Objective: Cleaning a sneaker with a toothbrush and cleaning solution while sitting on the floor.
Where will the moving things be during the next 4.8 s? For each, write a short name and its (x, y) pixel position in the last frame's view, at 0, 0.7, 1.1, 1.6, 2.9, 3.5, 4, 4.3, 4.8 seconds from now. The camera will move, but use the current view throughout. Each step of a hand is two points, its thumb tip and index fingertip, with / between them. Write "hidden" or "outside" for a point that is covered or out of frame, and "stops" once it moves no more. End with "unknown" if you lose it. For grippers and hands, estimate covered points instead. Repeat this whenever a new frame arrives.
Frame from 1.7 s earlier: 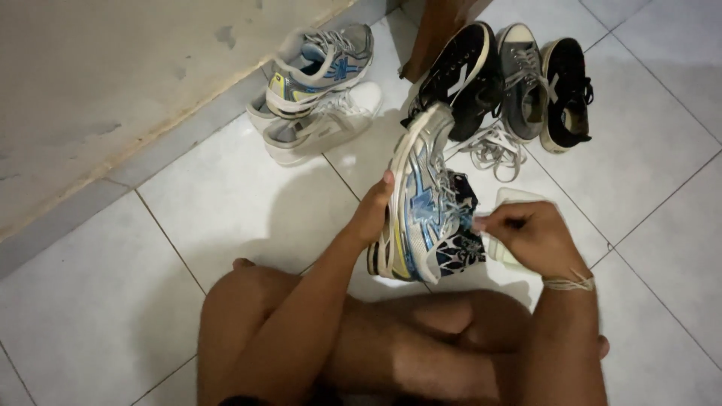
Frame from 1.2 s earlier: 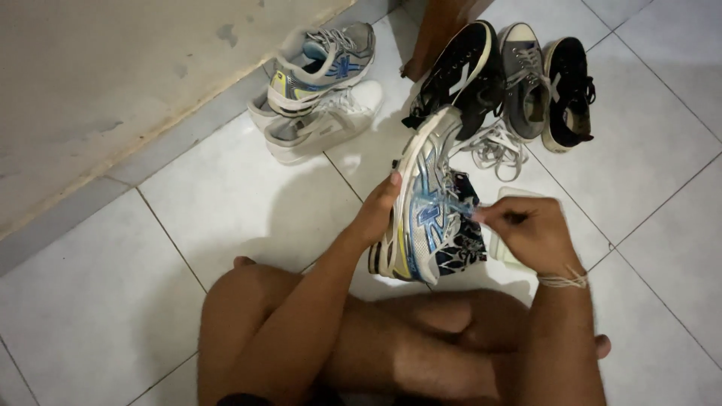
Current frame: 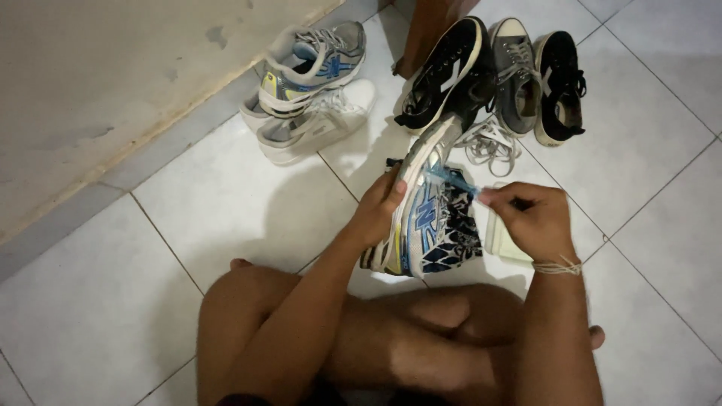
silver and blue running sneaker: (420, 200) (413, 192) (410, 185) (414, 186) (413, 184) (415, 186) (415, 187) (417, 191) (403, 182)
blue toothbrush: (476, 192) (453, 201) (460, 216) (461, 224) (464, 202) (459, 208) (467, 195) (458, 213) (465, 211)
left hand: (405, 177)/(401, 167) (394, 167)/(398, 164) (384, 168)/(403, 166) (380, 168)/(403, 170) (376, 163)/(396, 165) (377, 166)/(406, 169) (380, 167)/(407, 169) (381, 169)/(407, 170) (360, 155)/(382, 165)
right hand: (484, 200)/(485, 200) (466, 214)/(470, 213) (478, 220)/(481, 216) (478, 225)/(480, 221) (479, 218)/(483, 215) (474, 216)/(479, 215) (474, 205)/(480, 207) (468, 218)/(475, 218) (481, 216)/(482, 218)

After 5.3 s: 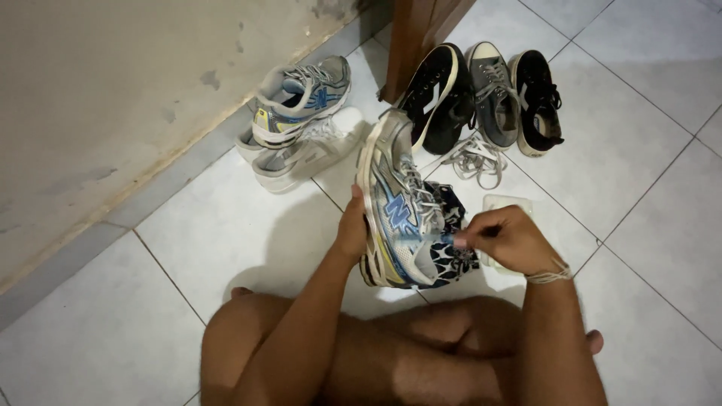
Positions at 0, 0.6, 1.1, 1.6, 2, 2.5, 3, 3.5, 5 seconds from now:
silver and blue running sneaker: (397, 203) (376, 232) (417, 210) (393, 186) (442, 227) (430, 264) (413, 217) (427, 236) (428, 240)
blue toothbrush: (448, 238) (522, 189) (495, 166) (477, 161) (543, 148) (519, 167) (472, 219) (512, 207) (536, 193)
left hand: (354, 179)/(371, 187) (327, 213)/(397, 215) (379, 209)/(390, 189) (303, 222)/(349, 182) (318, 199)/(389, 208) (429, 270)/(434, 242) (394, 227)/(402, 207) (411, 245)/(420, 220) (420, 246)/(421, 221)
right hand: (462, 241)/(464, 243) (525, 206)/(523, 203) (522, 208)/(481, 188) (458, 241)/(473, 189) (532, 218)/(513, 182) (529, 188)/(505, 181) (504, 218)/(511, 192) (550, 184)/(553, 180) (571, 179)/(573, 181)

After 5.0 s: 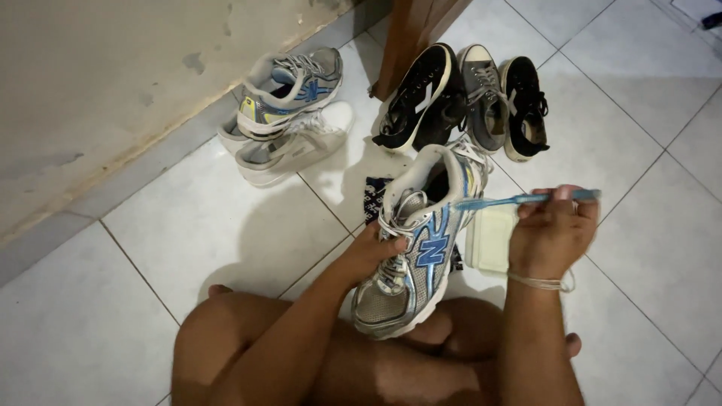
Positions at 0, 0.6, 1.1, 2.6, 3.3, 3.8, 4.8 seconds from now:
blue toothbrush: (525, 200) (485, 218) (481, 218) (484, 221) (474, 225) (527, 240) (518, 227)
left hand: (410, 246)/(410, 222) (407, 251)/(412, 226) (404, 250)/(413, 228) (407, 242)/(407, 214) (395, 239)/(401, 213) (390, 254)/(401, 221) (383, 250)/(403, 221)
right hand: (559, 188)/(561, 190) (534, 191)/(538, 194) (525, 201)/(533, 199) (511, 200)/(519, 199) (505, 204)/(511, 201) (562, 225)/(574, 225) (550, 212)/(559, 218)

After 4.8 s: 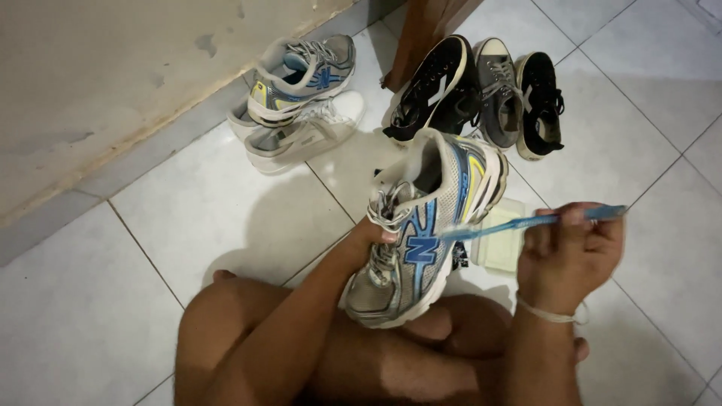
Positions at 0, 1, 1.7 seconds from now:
blue toothbrush: (530, 222) (547, 225) (514, 225)
right hand: (564, 209)/(573, 215) (586, 218)/(592, 231) (565, 220)/(573, 228)

